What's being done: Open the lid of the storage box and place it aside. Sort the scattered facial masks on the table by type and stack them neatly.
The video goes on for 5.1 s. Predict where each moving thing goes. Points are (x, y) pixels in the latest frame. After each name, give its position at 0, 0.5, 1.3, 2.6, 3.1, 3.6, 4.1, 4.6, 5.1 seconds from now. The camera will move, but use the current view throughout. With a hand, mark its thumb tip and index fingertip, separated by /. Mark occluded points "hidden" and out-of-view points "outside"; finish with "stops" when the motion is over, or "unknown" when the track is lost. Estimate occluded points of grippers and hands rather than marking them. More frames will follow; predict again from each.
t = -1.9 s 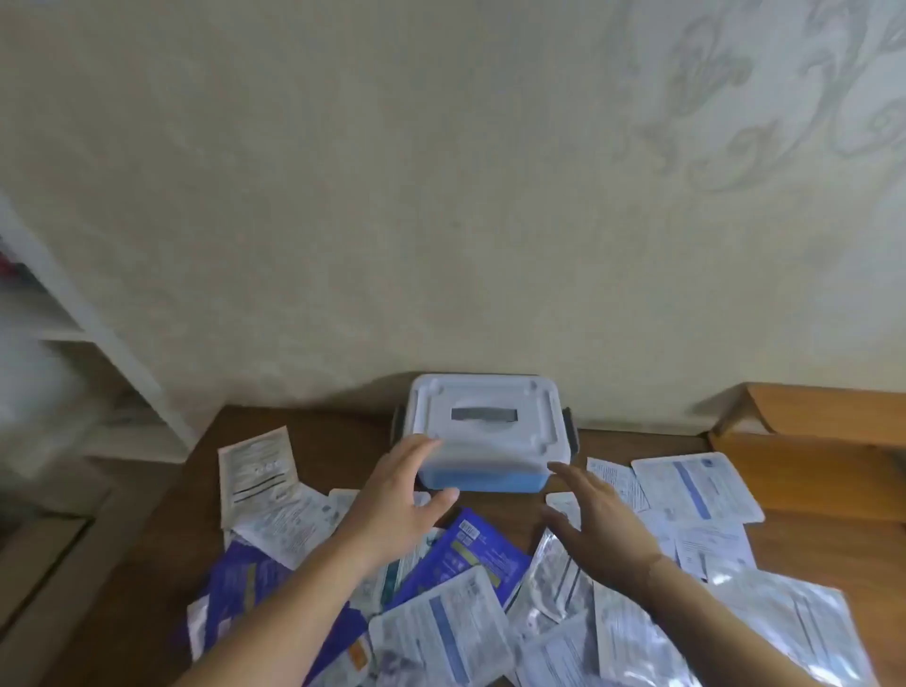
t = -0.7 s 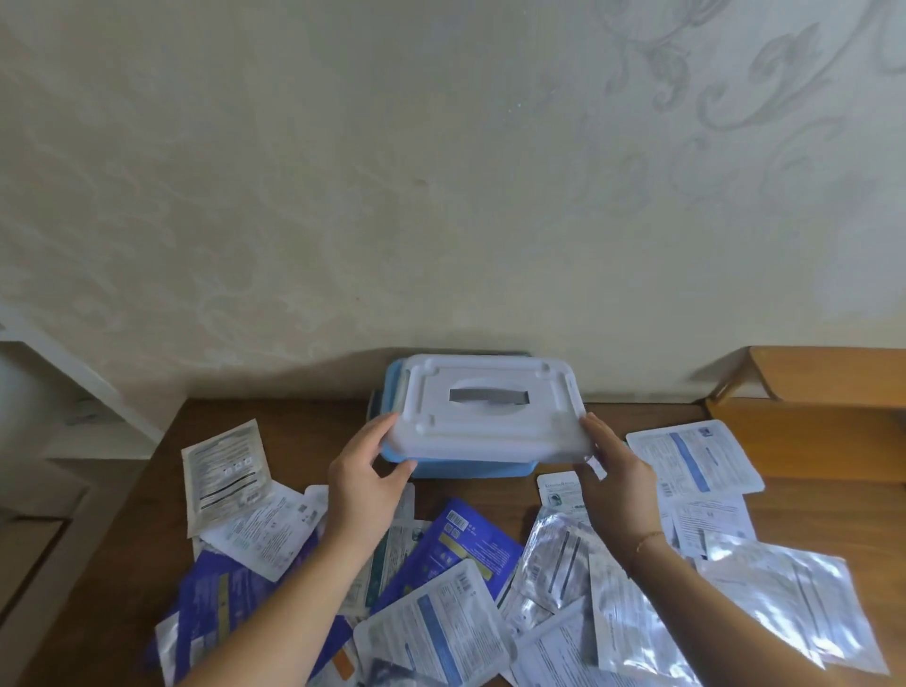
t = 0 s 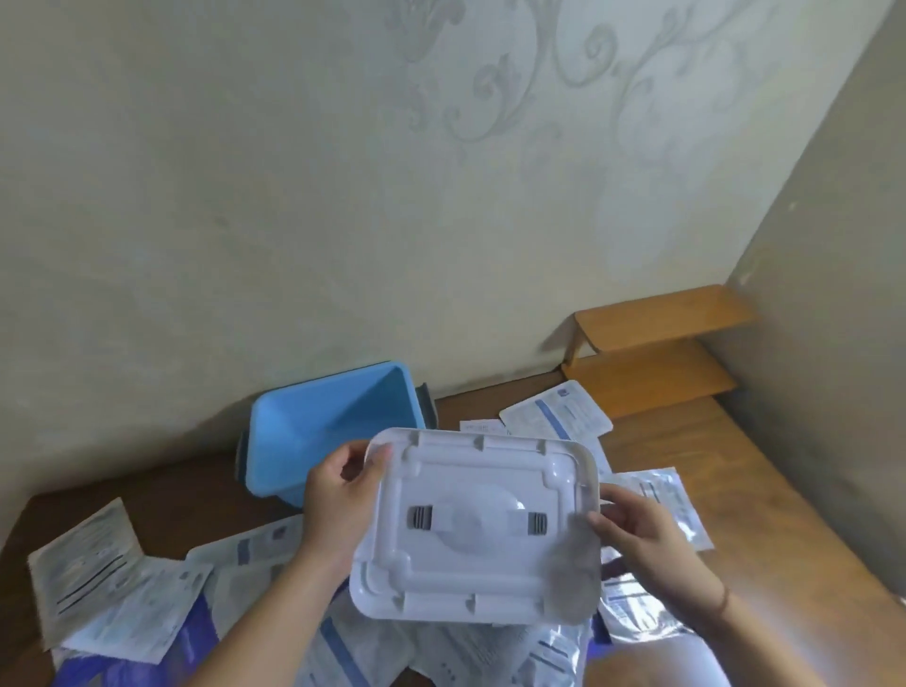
white plastic box lid: (476, 524) (802, 629) (878, 634) hidden hidden hidden (732, 571) stops
blue plastic storage box: (334, 429) (334, 429) (334, 429) (334, 429) (346, 429) (364, 487) stops
blue illustrated mask packet: (347, 644) hidden hidden (282, 665) outside outside (227, 685) stops
purple mask packet: (359, 563) (359, 563) (359, 563) (359, 563) (245, 593) (230, 605) stops
silver foil mask packet: hidden hidden hidden (513, 520) (530, 507) stops
silver foil mask packet: hidden hidden hidden (582, 567) (597, 550) stops
left hand: (387, 443)/(390, 447) (715, 582)/(731, 533) (774, 577)/(755, 503) outside/(311, 626) (323, 675)/(307, 603) (306, 679)/(291, 612) outside outside/(283, 668) outside
right hand: (587, 509)/(570, 497) outside outside (463, 625)/(466, 573) (377, 468)/(389, 437) (406, 538)/(421, 527) outside outside/(392, 644) outside/(404, 648)

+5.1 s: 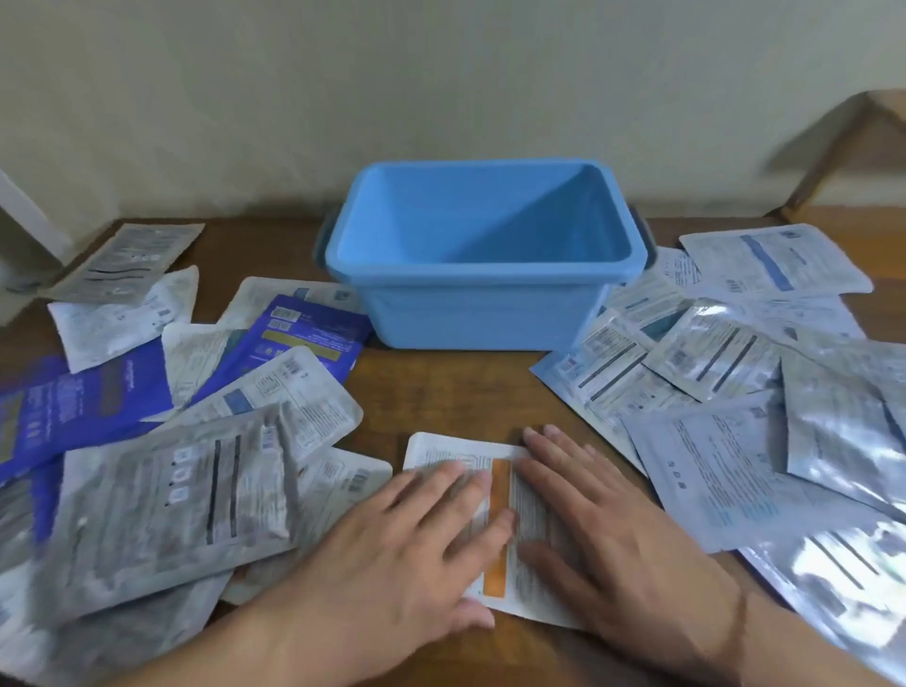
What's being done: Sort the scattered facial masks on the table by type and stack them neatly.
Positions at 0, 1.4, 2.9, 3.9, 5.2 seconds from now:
orange illustrated mask packet: (495, 527) outside outside stops
orange illustrated mask packet: (323, 503) (323, 503) (323, 503) outside (535, 656)
silver foil mask packet: (177, 507) (177, 507) (181, 514) (147, 508) (147, 508)
left hand: (487, 601)/(483, 519) outside/(403, 626) (152, 625)/(161, 520) outside (521, 483)/(526, 474)
right hand: (522, 543)/(507, 450) (585, 521)/(590, 466) (327, 673)/(308, 615) outside outside

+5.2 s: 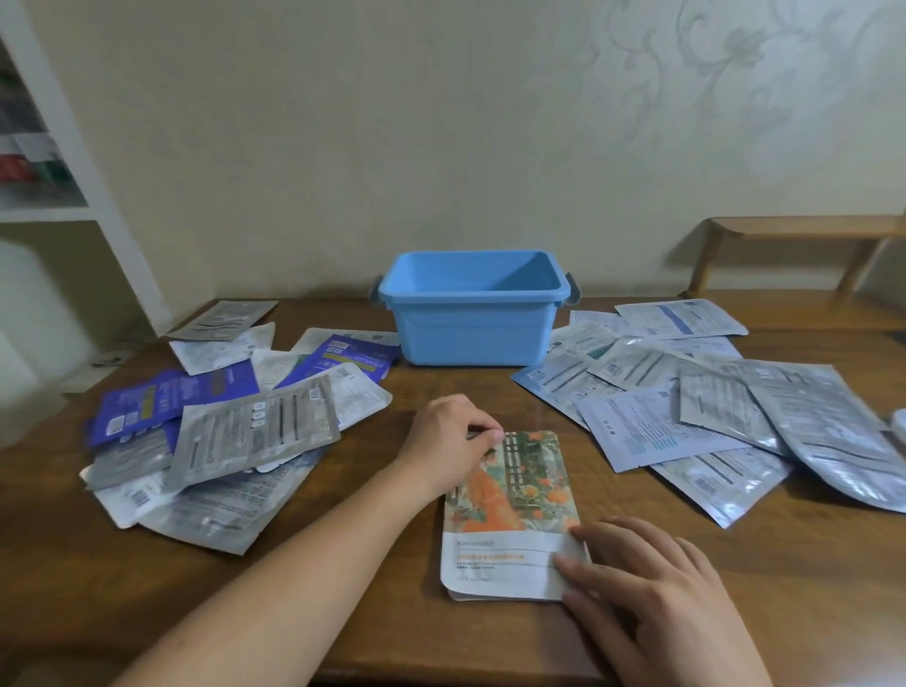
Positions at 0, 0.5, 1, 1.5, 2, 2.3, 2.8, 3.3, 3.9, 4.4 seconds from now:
orange illustrated mask packet: (510, 513) (482, 502) (482, 502) (482, 502) (482, 502) (482, 502) hidden hidden hidden hidden
blue illustrated mask packet: (340, 397) (340, 397) (306, 412) (341, 435) (357, 383) (398, 431) (541, 497) (553, 560) stops
green illustrated mask packet: (275, 367) (275, 367) (275, 367) (275, 367) (275, 367) (275, 367) (275, 367) (275, 367) (275, 367) (281, 440)
silver foil mask packet: (259, 432) (253, 429) (128, 446) (127, 446) (127, 446) (127, 446) (127, 446) (127, 446) (74, 461) (46, 460)
purple mask packet: (344, 361) (344, 361) (344, 361) (344, 361) (344, 361) (344, 361) (344, 361) (344, 361) (329, 374) (314, 420)
left hand: (501, 427)/(505, 425) (329, 454)/(326, 399) (214, 469)/(217, 416) (276, 492)/(297, 422) (312, 396)/(318, 383) (355, 445)/(358, 417) (493, 558)/(482, 492) (401, 525)/(426, 517) (182, 492)/(191, 452) (230, 453)/(237, 393)
right hand: (567, 590)/(551, 578) (414, 503)/(414, 476) (338, 424)/(326, 417) (377, 448)/(374, 450) (392, 382)/(391, 393) (413, 357)/(420, 331) (541, 456)/(532, 421) (472, 467)/(466, 426) (257, 414)/(263, 369) (261, 490)/(241, 433)

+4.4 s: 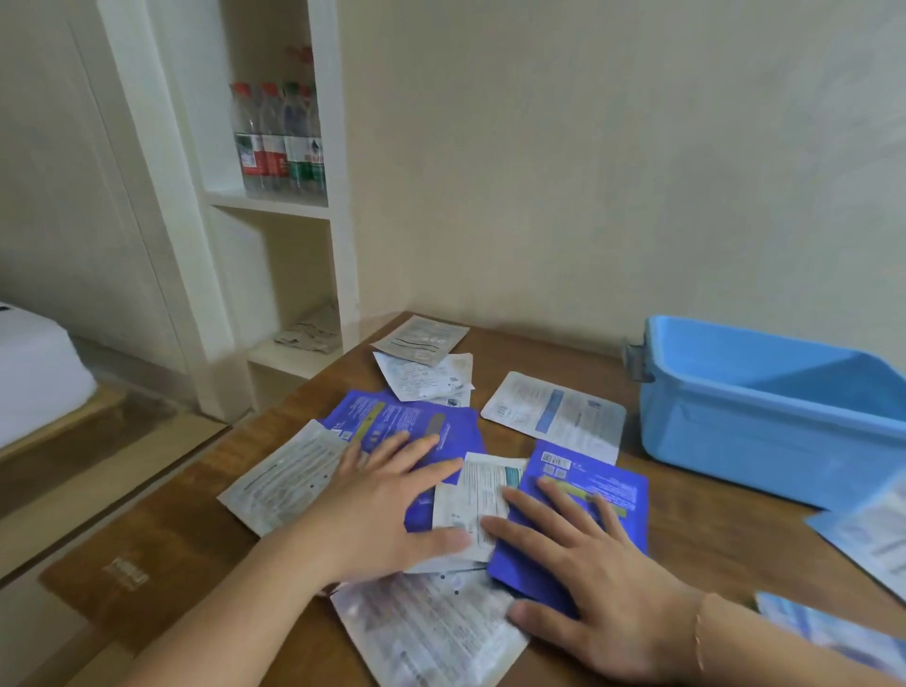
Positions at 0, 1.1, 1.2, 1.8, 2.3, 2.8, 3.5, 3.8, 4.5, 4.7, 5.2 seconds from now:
green illustrated mask packet: (478, 503) (531, 626) (533, 634) outside outside outside outside stops
orange illustrated mask packet: (482, 536) (482, 536) (482, 536) (482, 536) (482, 536) (482, 536) (495, 556) (489, 588) outside outside (526, 599)
purple mask packet: (573, 524) (531, 461) (536, 465) stops
left hand: (471, 537)/(466, 448) outside/(513, 684) outside outside/(539, 591) outside outside (522, 634)/(481, 531) outside/(503, 632) outside outside (464, 668)/(389, 543)
right hand: (510, 608)/(484, 513) (513, 457)/(521, 420) (546, 472)/(541, 431) (777, 608)/(769, 617) (901, 629)/(894, 624) (899, 660)/(872, 628) (554, 630)/(525, 549) outside/(504, 590) outside outside/(543, 683) (596, 543)/(581, 517)

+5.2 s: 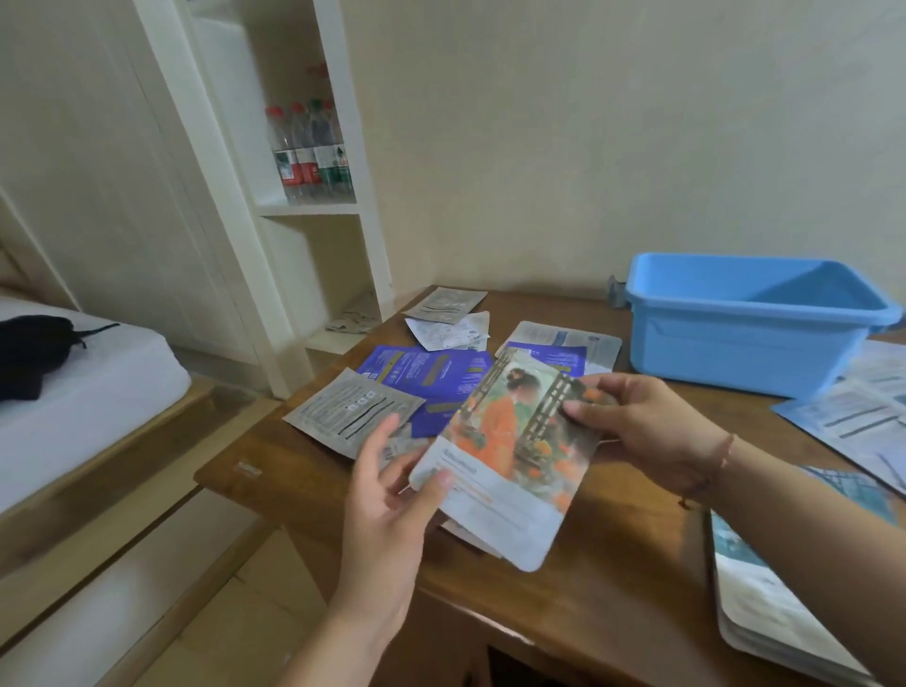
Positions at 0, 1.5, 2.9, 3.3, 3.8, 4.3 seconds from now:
orange illustrated mask packet: (512, 453) (770, 548) (770, 548) (770, 548) (770, 548) hidden
orange illustrated mask packet: hidden (390, 454) (436, 534) (373, 444) (537, 469) (810, 553)
left hand: (460, 473)/(411, 416) (505, 477)/(477, 427) (389, 570)/(415, 527) (338, 467)/(324, 435) (473, 526)/(441, 448) (766, 620)/(757, 557)
right hand: (560, 413)/(555, 402) (705, 504)/(678, 434) (409, 580)/(400, 577) (466, 451)/(470, 400) (585, 398)/(581, 380) (829, 457)/(827, 435)

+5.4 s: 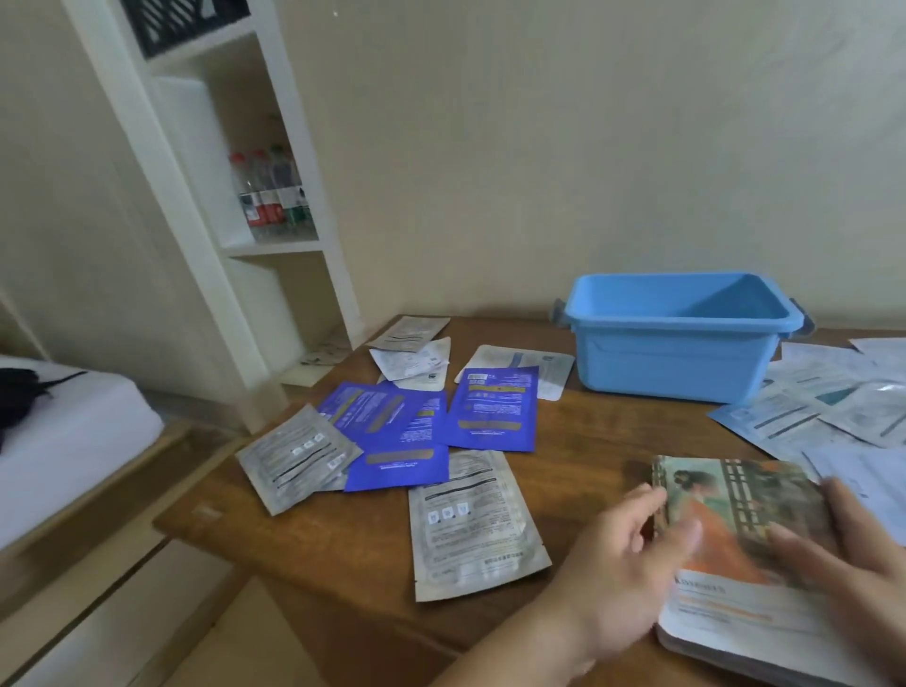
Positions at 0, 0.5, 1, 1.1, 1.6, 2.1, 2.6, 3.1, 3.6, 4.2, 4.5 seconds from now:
orange illustrated mask packet: (757, 559) (680, 548) (684, 545) (686, 547) (716, 547) (752, 551) (745, 557) (730, 560) (739, 561) stops
silver bird's nest mask packet: (471, 523) (472, 581) (450, 569) (450, 569) (450, 569) (450, 569) (450, 569) (450, 569) (450, 569) (446, 573) (530, 483)
left hand: (708, 518)/(687, 489) (480, 659)/(490, 543) (614, 485)/(636, 475) (640, 464)/(701, 500) (681, 488)/(675, 466) (693, 481)/(780, 526) (746, 501)/(722, 431) (747, 535)/(754, 477) (639, 655)/(603, 477) (413, 615)/(412, 558) (479, 508)/(444, 455)
right hand: (751, 532)/(800, 471) (537, 558)/(531, 466) (805, 508)/(820, 465) (809, 514)/(816, 479) (750, 495)/(757, 530) (786, 535)/(779, 504) (765, 527)/(770, 458) (762, 549)/(769, 482) (739, 549)/(746, 473) (441, 606)/(436, 598) (522, 407)/(528, 395)

